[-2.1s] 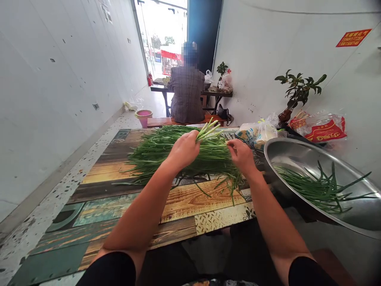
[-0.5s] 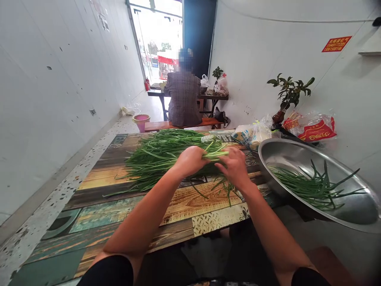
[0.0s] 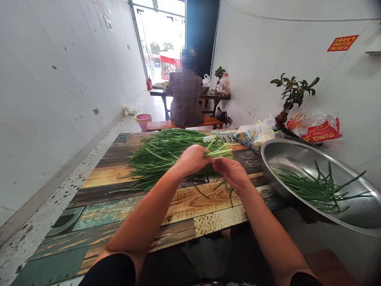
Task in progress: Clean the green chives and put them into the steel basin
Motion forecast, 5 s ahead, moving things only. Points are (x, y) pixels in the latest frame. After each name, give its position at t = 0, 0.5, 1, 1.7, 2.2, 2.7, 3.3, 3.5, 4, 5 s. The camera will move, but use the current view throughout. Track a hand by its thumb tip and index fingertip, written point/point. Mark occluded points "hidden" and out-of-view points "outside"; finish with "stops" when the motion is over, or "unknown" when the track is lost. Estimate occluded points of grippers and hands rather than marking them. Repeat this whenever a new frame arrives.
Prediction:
bunch of green chives: (211, 153) (213, 155) (210, 154) (200, 139) (211, 149) (212, 152) (214, 151) (215, 152) (215, 157) (214, 155)
left hand: (213, 159)/(208, 164) (213, 161)/(207, 165) (209, 159)/(204, 164) (205, 142)/(200, 150) (215, 155)/(208, 163) (215, 160)/(210, 165) (215, 158)/(211, 164) (217, 158)/(213, 165) (216, 163)/(211, 169) (215, 162)/(209, 168)
right hand: (221, 159)/(215, 161) (237, 156)/(236, 161) (236, 160)/(240, 166) (227, 145)/(225, 147) (229, 156)/(227, 157) (227, 151)/(228, 145) (212, 164)/(214, 163) (214, 162)/(213, 164) (239, 156)/(241, 166) (243, 152)/(241, 161)

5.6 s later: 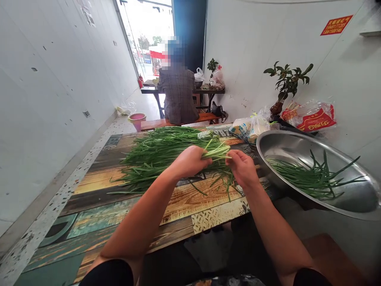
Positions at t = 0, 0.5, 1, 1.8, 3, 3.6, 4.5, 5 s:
bunch of green chives: (209, 153) (208, 151) (204, 147) (188, 136) (207, 149) (207, 150) (206, 150) (204, 148)
left hand: (212, 161)/(204, 167) (209, 158)/(204, 164) (206, 155)/(200, 163) (197, 140)/(190, 152) (210, 158)/(207, 160) (209, 157)/(204, 163) (209, 157)/(201, 164) (207, 156)/(200, 161)
right hand: (230, 153)/(228, 156) (242, 147)/(239, 165) (233, 153)/(236, 166) (221, 144)/(218, 143) (214, 158)/(213, 155) (229, 158)/(230, 154) (231, 149)/(227, 153) (232, 159)/(227, 151)

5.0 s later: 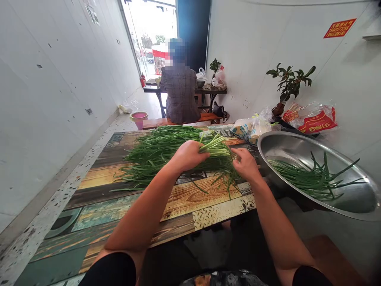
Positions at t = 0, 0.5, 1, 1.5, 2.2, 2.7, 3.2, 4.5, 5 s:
bunch of green chives: (206, 147) (207, 148) (205, 145) (207, 145) (206, 145) (207, 145) (206, 145) (200, 140) (197, 137)
left hand: (209, 154)/(202, 159) (208, 156)/(203, 160) (205, 151)/(202, 156) (206, 151)/(204, 156) (206, 152)/(203, 156) (206, 151)/(204, 156) (209, 152)/(203, 157) (206, 147)/(204, 154) (207, 144)/(198, 152)
right hand: (234, 158)/(229, 151) (220, 156)/(211, 159) (217, 151)/(220, 152) (234, 138)/(236, 150) (234, 140)/(232, 150) (222, 150)/(222, 154) (223, 148)/(218, 151) (217, 144)/(215, 144) (219, 144)/(218, 145)

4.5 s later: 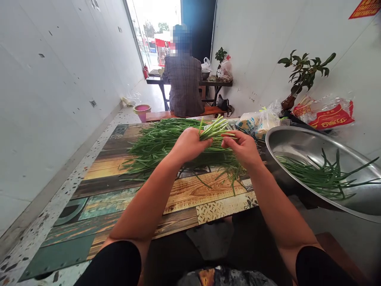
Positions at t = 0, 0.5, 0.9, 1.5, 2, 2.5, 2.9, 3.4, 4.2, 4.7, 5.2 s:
bunch of green chives: (205, 133) (203, 130) (213, 138) (211, 141) (200, 131) (195, 127) (214, 141) stops
left hand: (212, 141)/(209, 148) (213, 137)/(204, 146) (220, 150)/(214, 157) (215, 151)/(206, 156) (209, 138)/(205, 148) (205, 133)/(202, 136) (219, 147)/(214, 154) (219, 151)/(216, 155) (218, 151)/(213, 154) (219, 153)/(216, 154) (220, 152)/(215, 157)
right hand: (224, 138)/(222, 138) (226, 138)/(224, 139) (222, 144)/(222, 146) (232, 143)/(225, 151) (241, 139)/(237, 152) (233, 146)/(230, 147) (229, 151)/(228, 150) (228, 150)/(227, 149) (237, 147)/(236, 145) (227, 149)/(227, 150) (230, 148)/(227, 154)

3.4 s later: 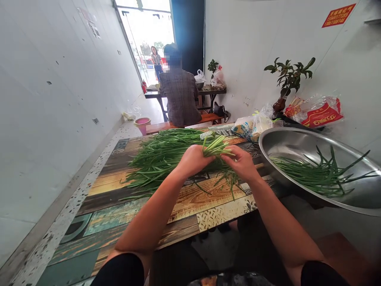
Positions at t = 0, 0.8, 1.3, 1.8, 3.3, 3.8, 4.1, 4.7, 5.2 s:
bunch of green chives: (210, 149) (209, 148) (209, 150) (207, 149) (199, 148) (188, 135) (181, 129) (210, 147) (212, 150)
left hand: (214, 157)/(212, 162) (213, 157)/(209, 161) (214, 159)/(212, 161) (214, 158)/(211, 164) (207, 156)/(200, 164) (200, 139)/(198, 147) (192, 132)/(192, 141) (215, 152)/(210, 160) (220, 159)/(215, 164)
right hand: (222, 156)/(221, 155) (233, 151)/(231, 150) (221, 155)/(222, 156) (224, 154)/(222, 160) (233, 150)/(233, 159) (228, 156)/(228, 155) (228, 154)/(228, 155) (225, 158)/(225, 158) (222, 156)/(222, 156)

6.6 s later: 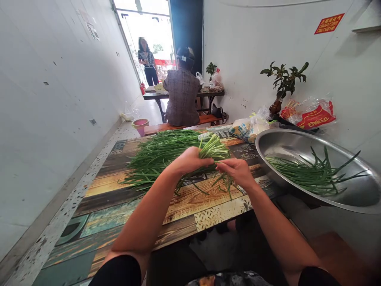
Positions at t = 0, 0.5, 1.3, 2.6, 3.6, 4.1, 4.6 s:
bunch of green chives: (206, 151) (202, 148) (200, 147) (197, 143) (205, 146) (206, 148) (206, 150)
left hand: (214, 161)/(208, 165) (209, 157)/(203, 163) (207, 155)/(200, 161) (205, 149)/(201, 158) (212, 153)/(212, 156) (213, 155)/(211, 158) (210, 158)/(206, 162)
right hand: (217, 164)/(216, 169) (230, 151)/(231, 159) (227, 150)/(228, 154) (228, 152)/(227, 152) (223, 150)/(223, 148) (215, 157)/(216, 161) (227, 157)/(236, 165)

